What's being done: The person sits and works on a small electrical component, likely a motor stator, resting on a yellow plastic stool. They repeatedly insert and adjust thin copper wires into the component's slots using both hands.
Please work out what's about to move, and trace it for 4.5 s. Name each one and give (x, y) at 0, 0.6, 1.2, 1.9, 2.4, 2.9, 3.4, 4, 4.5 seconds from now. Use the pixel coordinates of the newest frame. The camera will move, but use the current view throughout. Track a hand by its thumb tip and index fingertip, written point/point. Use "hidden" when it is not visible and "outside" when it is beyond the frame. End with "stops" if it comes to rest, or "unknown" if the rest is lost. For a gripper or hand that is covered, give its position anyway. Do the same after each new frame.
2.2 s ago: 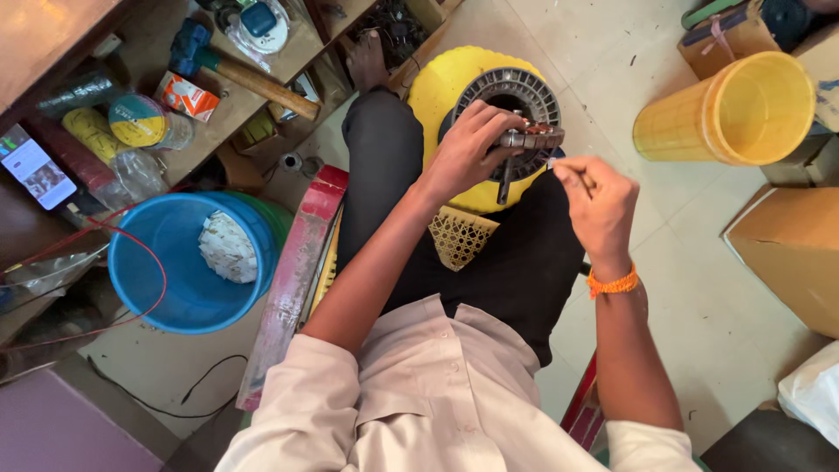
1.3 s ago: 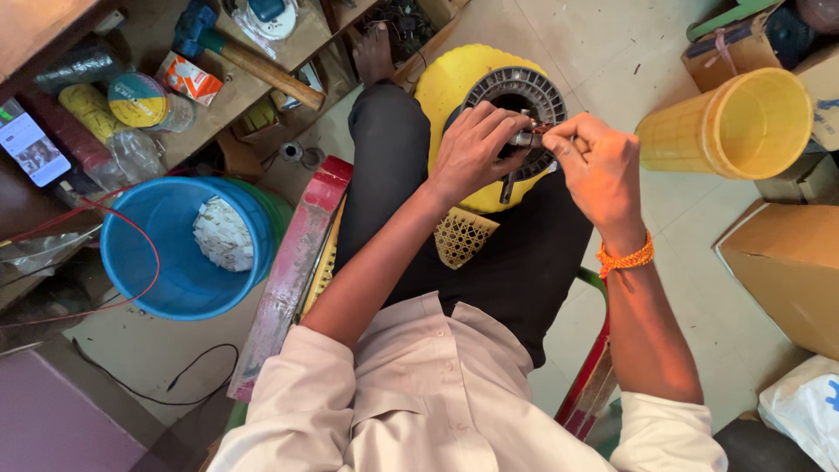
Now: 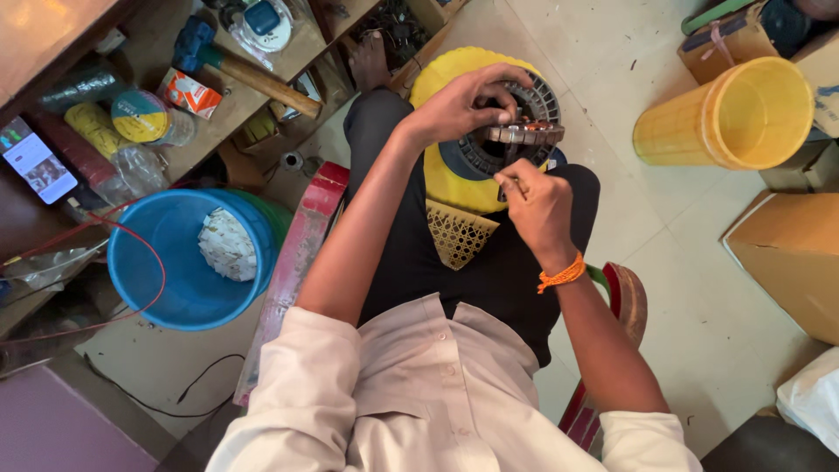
thin copper wire: (505, 160) (554, 146) (549, 123) (527, 103) (513, 151) (544, 181) (560, 106) (522, 108) (515, 167)
left hand: (515, 122)/(536, 73) (514, 151)/(523, 121) (522, 146)/(526, 114) (522, 119)/(520, 37) (517, 129)/(531, 101) (524, 157)/(529, 119) (518, 149)/(526, 120) (518, 118)/(525, 36) (523, 142)/(531, 85)
right hand: (499, 175)/(506, 180) (567, 150)/(567, 154) (562, 117)/(563, 127) (533, 91)/(540, 90) (512, 156)/(522, 162) (548, 186)/(551, 186) (569, 96)/(573, 99) (532, 91)/(542, 93) (514, 176)/(516, 174)

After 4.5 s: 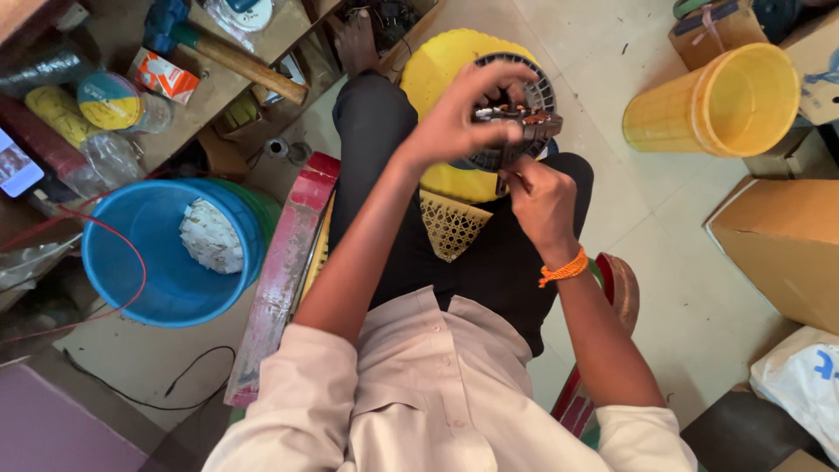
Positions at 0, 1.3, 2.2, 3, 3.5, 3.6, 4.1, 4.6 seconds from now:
thin copper wire: (507, 160) (532, 92) (560, 111) (525, 68) (511, 142) (512, 142) (515, 164) (546, 141)
left hand: (517, 136)/(525, 78) (518, 138)/(523, 103) (516, 140)/(521, 109) (536, 94)/(539, 88) (505, 114)/(512, 99) (503, 111)/(512, 95) (516, 129)/(516, 95) (512, 143)/(519, 112)
right hand: (506, 169)/(508, 167) (535, 77)/(543, 79) (568, 100)/(580, 107) (523, 50)/(535, 47) (511, 146)/(520, 150) (514, 145)/(522, 150) (514, 172)/(519, 172) (556, 143)/(559, 147)

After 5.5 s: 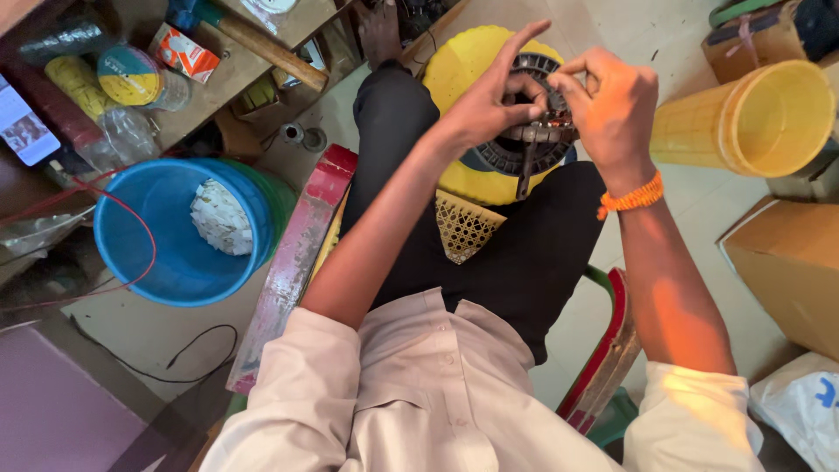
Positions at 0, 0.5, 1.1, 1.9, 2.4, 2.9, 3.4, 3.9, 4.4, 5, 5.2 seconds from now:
thin copper wire: (548, 94) (529, 154) (584, 178) (572, 132) (560, 87) (536, 135) (522, 179) (568, 155) (548, 106) (527, 159) (526, 162)
left hand: (541, 115)/(543, 22) (536, 121)/(564, 79) (531, 158)/(544, 129) (535, 156)/(551, 126) (545, 131)/(536, 79) (536, 128)/(557, 51) (532, 167)/(548, 120) (522, 158)/(535, 131) (536, 137)/(515, 63) (529, 133)/(549, 100) (526, 130)/(547, 105)
right hand: (554, 76)/(566, 77) (532, 162)/(535, 161) (592, 182)/(594, 183) (585, 128)/(596, 139) (566, 70)/(578, 73) (542, 141)/(555, 144) (519, 189)/(525, 186) (577, 159)/(584, 160) (556, 95)/(563, 95) (529, 162)/(538, 163) (528, 169)/(533, 170)

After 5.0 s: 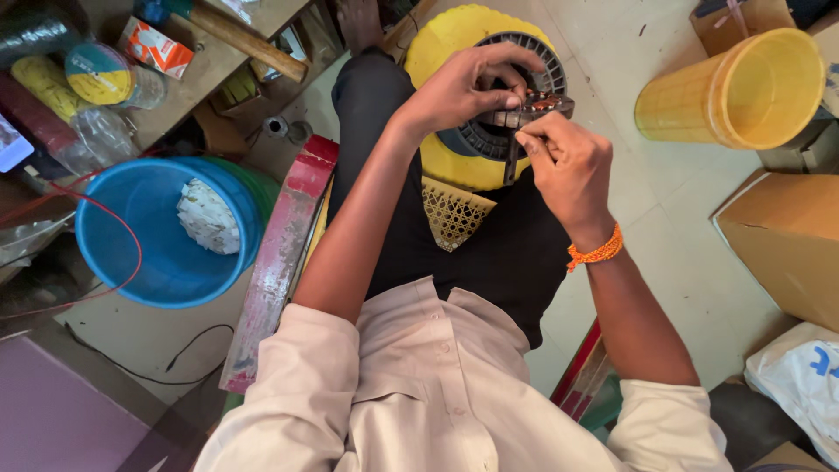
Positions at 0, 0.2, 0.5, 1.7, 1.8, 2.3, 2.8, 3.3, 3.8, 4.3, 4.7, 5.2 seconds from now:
thin copper wire: (519, 130) (518, 133) (517, 156) (550, 105) (553, 104) (558, 78) (542, 72) (516, 147) (566, 122) (551, 98) (535, 71) (527, 119)
left hand: (520, 104)/(539, 66) (516, 100)/(537, 73) (526, 141)/(544, 100) (520, 130)/(541, 98) (521, 129)/(540, 96) (522, 131)/(538, 98) (536, 86)/outside (528, 119)/(546, 57) (525, 130)/(536, 98) (527, 127)/(538, 94) (528, 90)/(508, 18) (520, 102)/(546, 42)
right hand: (521, 132)/(530, 133) (520, 141)/(526, 142) (519, 171)/(518, 168) (562, 107)/(568, 106) (562, 107)/(571, 105) (565, 68)/(573, 69) (546, 57)/(557, 56) (514, 152)/(522, 151) (576, 129)/(583, 128) (563, 92)/(570, 95) (538, 54)/(552, 50) (527, 123)/(539, 124)

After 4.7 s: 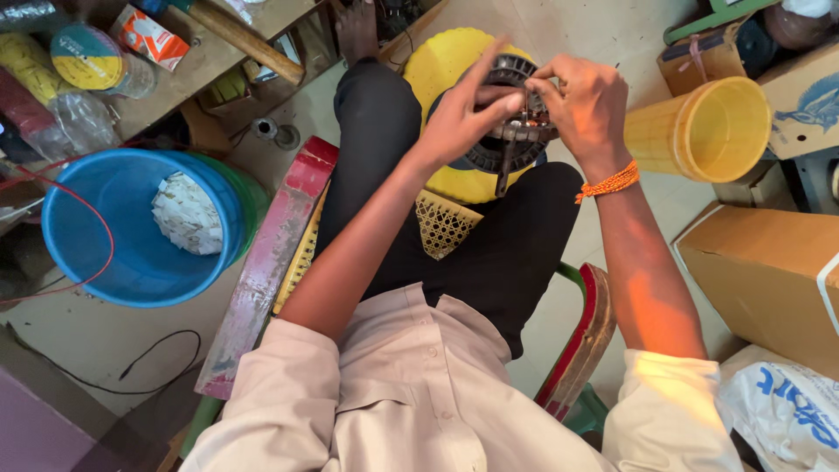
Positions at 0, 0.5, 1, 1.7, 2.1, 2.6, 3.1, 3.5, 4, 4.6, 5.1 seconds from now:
thin copper wire: (527, 94) (518, 137) (502, 152) (544, 149) (534, 123) (524, 97) (511, 132) (501, 164) (557, 161) (535, 85) (513, 131)
left hand: (520, 111)/(505, 44) (512, 122)/(539, 69) (510, 112)/(527, 87) (506, 147)/(518, 120) (506, 144)/(521, 117) (523, 124)/(506, 69) (501, 124)/(525, 48) (514, 130)/(531, 91) (506, 148)/(520, 120) (524, 136)/(510, 72) (508, 120)/(532, 51)
right hand: (530, 79)/(543, 77) (519, 141)/(531, 143) (501, 163)/(505, 163) (550, 151)/(558, 156) (540, 121)/(555, 124) (535, 86)/(543, 80) (516, 140)/(530, 141) (502, 174)/(504, 171) (568, 166)/(574, 169) (541, 76)/(548, 69) (521, 136)/(530, 138)

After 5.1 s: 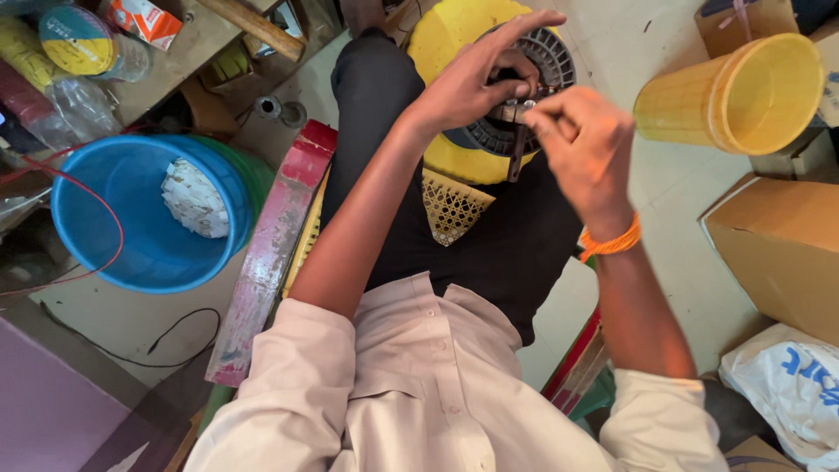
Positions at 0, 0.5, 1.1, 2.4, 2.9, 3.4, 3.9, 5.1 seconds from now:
motor stator with copper windings: (523, 111) (540, 112) (538, 111) (547, 110) (552, 108) (542, 102) (542, 103) (534, 109)
thin copper wire: (527, 110) (521, 163) (563, 100) (562, 93) (572, 57) (554, 66) (518, 141) (543, 68)
left hand: (522, 98)/(549, 18) (533, 134)/(548, 85) (531, 125)/(544, 96) (540, 127)/(550, 89) (543, 124)/(554, 89) (545, 79)/outside (540, 90)/(560, 44) (540, 111)/(531, 38)
right hand: (535, 117)/(545, 118) (523, 169)/(525, 166) (575, 94)/(583, 99) (572, 83)/(585, 91) (579, 41)/(591, 48) (562, 54)/(572, 55) (521, 149)/(525, 152) (552, 52)/(560, 49)

